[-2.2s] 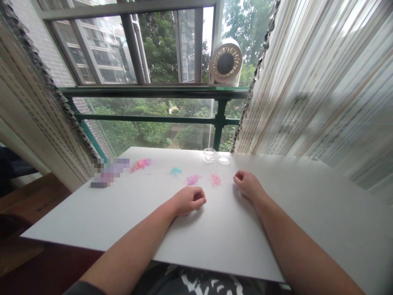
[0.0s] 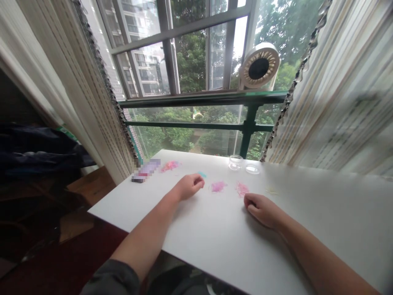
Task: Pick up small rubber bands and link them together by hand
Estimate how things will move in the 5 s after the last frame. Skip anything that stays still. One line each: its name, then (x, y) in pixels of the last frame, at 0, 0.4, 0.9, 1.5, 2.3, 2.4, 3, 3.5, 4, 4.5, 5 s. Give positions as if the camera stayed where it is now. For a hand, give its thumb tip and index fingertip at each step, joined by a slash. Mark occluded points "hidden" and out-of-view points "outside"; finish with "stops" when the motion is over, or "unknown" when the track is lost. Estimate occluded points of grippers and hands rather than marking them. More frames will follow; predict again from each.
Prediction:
small pink rubber band: hidden hidden (177, 172) (239, 202) (238, 205) (238, 205) (239, 206) (238, 206) (238, 206) (238, 207) (239, 209)
left hand: (202, 183)/(203, 185) (174, 177)/(174, 174) (178, 173)/(178, 175) (237, 202)/(239, 203) (238, 207)/(238, 207) (238, 208)/(238, 207) (239, 208)/(238, 208) (239, 208)/(238, 208) (238, 209)/(237, 208) (237, 210)/(236, 211) (237, 211)/(237, 212)
right hand: (251, 208)/(250, 211) (250, 208)/(249, 211) (250, 208)/(248, 211) (237, 208)/(241, 207) (238, 210)/(241, 212) (238, 209)/(241, 212) (238, 209)/(241, 212) (238, 209)/(241, 212) (238, 209)/(241, 212) (239, 209)/(241, 212) (240, 211)/(243, 213)

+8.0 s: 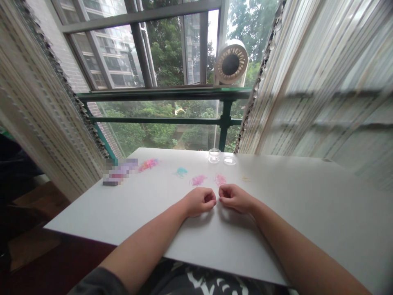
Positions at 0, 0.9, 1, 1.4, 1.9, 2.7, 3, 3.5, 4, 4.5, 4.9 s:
left hand: (215, 203)/(214, 205) (215, 204)/(214, 205) (215, 204)/(214, 205) (214, 204)/(214, 205) (214, 205)/(214, 206) (210, 193)/(209, 195) (210, 193)/(210, 195) (211, 194)/(210, 196) (213, 197)/(212, 198) stops

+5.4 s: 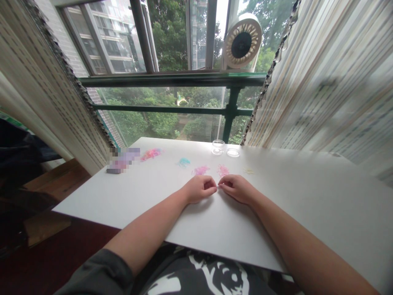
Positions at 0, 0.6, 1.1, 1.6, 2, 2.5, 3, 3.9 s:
left hand: (216, 190)/(216, 191) (216, 190)/(216, 191) (217, 190)/(216, 192) (216, 191)/(216, 192) (215, 186)/(216, 185) (201, 175)/(205, 174) (201, 178)/(205, 175) (196, 171)/(196, 173)
right hand: (222, 187)/(220, 189) (223, 186)/(222, 188) (223, 186)/(222, 189) (223, 187)/(222, 189) (223, 185)/(223, 188) (227, 181)/(224, 182) (223, 187)/(219, 188) (224, 186)/(222, 187)

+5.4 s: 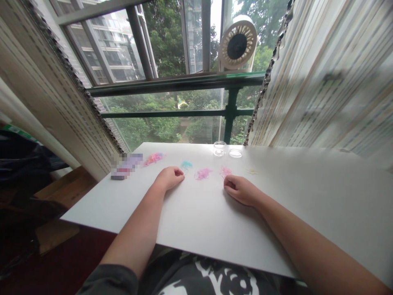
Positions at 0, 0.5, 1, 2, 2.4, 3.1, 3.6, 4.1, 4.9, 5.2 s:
small colored rubber band: hidden hidden hidden hidden hidden hidden hidden hidden (181, 164) (224, 182)
left hand: (184, 177)/(183, 176) (192, 168)/(193, 169) (189, 168)/(192, 166) (191, 175)/(194, 169) (193, 177)/(196, 172) (146, 179)/(140, 175) (156, 173)/(150, 167) (154, 169)/(150, 163) (180, 167)/(182, 165) (221, 181)/(225, 182)

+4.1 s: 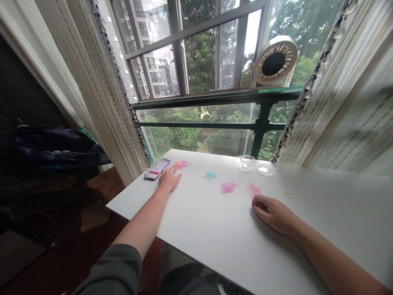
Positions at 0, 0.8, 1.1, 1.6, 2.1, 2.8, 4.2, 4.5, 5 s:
small colored rubber band: hidden (208, 174) (253, 199) (249, 205) (250, 206) stops
left hand: (180, 174)/(176, 169) (207, 176)/(208, 174) (251, 198)/(255, 200) (247, 204)/(251, 205) (248, 207)/(247, 206) (249, 210)/(247, 210) stops

